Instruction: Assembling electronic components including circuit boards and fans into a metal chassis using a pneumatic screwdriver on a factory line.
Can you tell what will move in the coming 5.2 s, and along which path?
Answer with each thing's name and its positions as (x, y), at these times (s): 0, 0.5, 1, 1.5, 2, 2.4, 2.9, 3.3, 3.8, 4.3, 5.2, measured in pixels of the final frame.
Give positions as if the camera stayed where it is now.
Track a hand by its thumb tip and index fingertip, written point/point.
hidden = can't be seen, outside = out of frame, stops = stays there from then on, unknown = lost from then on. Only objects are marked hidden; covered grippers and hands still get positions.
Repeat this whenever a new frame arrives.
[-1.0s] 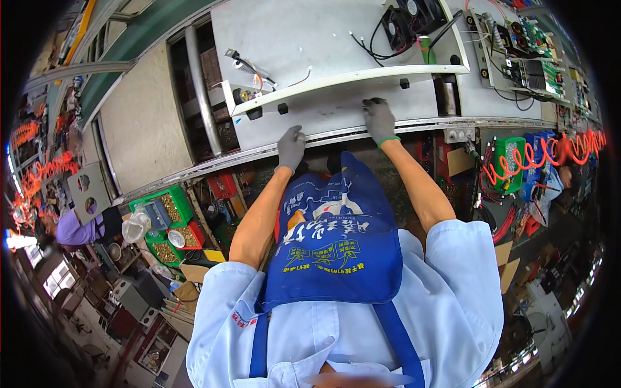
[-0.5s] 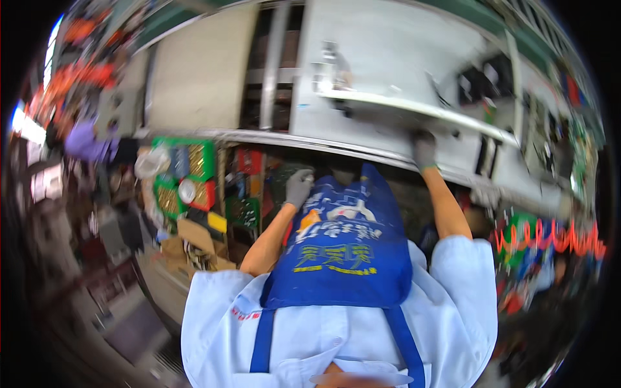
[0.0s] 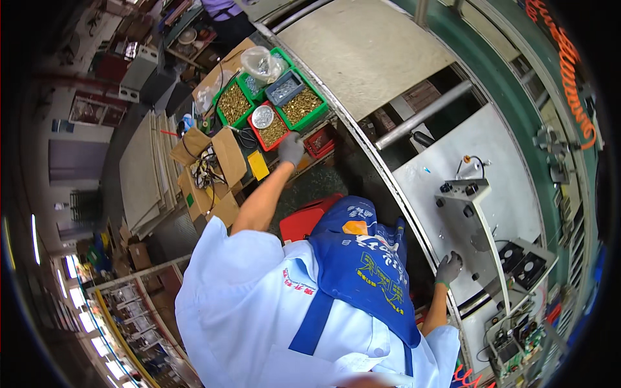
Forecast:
silver pneumatic screwdriver: (439, 337) (439, 337) (439, 337) (439, 337) (437, 332) (435, 328) (419, 321) (395, 302) (412, 278) (409, 273) (409, 272)
orange coiled air hose: (468, 376) (468, 376) (468, 376) (468, 376) (468, 376) (467, 368) (464, 377) (450, 386) (472, 370) (472, 366) (474, 363)
pinch of small brass screws: hidden hidden hidden hidden (435, 220) (433, 216) (428, 208) (424, 204) (430, 214) stops
left hand: (300, 141)/(299, 137) (281, 135)/(281, 126) (274, 133)/(274, 130) (334, 147)/(336, 142) (419, 210)/(422, 206) (413, 199)/(415, 197) (412, 198)/(414, 195) (413, 195)/(415, 191) (406, 194)/(408, 193) (416, 209)/(422, 209) (414, 199)/(417, 193)
right hand: (447, 257)/(453, 254) (412, 265)/(416, 261) (419, 249)/(422, 249) (424, 257)/(425, 257) (441, 327)/(443, 330) (433, 323)/(432, 329) (410, 327)/(409, 329) (382, 315)/(389, 314) (396, 291)/(404, 292) (394, 284)/(403, 285) (395, 284)/(404, 284)

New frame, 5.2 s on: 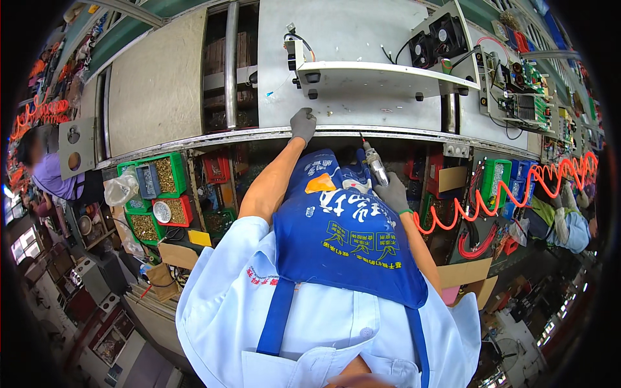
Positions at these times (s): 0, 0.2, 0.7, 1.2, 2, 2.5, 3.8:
silver pneumatic screwdriver: (376, 166) (375, 167) (371, 163) (364, 161) (342, 160) (358, 172) (436, 173)
orange coiled air hose: (506, 196) (505, 198) (504, 197) (481, 231) (410, 243) (544, 243) (553, 204)
small metal screw: hidden hidden hidden hidden (185, 181) (334, 132) (415, 140)
left hand: (312, 116)/(309, 110) (308, 117)/(305, 108) (304, 118)/(303, 113) (205, 172)/(200, 168) (189, 181)/(189, 178) (337, 121)/(339, 122) (418, 134)/(418, 138)
right hand: (378, 187)/(386, 177) (378, 187)/(385, 177) (375, 184)/(382, 173) (375, 179)/(382, 171) (354, 179)/(361, 172) (352, 197)/(364, 190) (410, 194)/(408, 190)

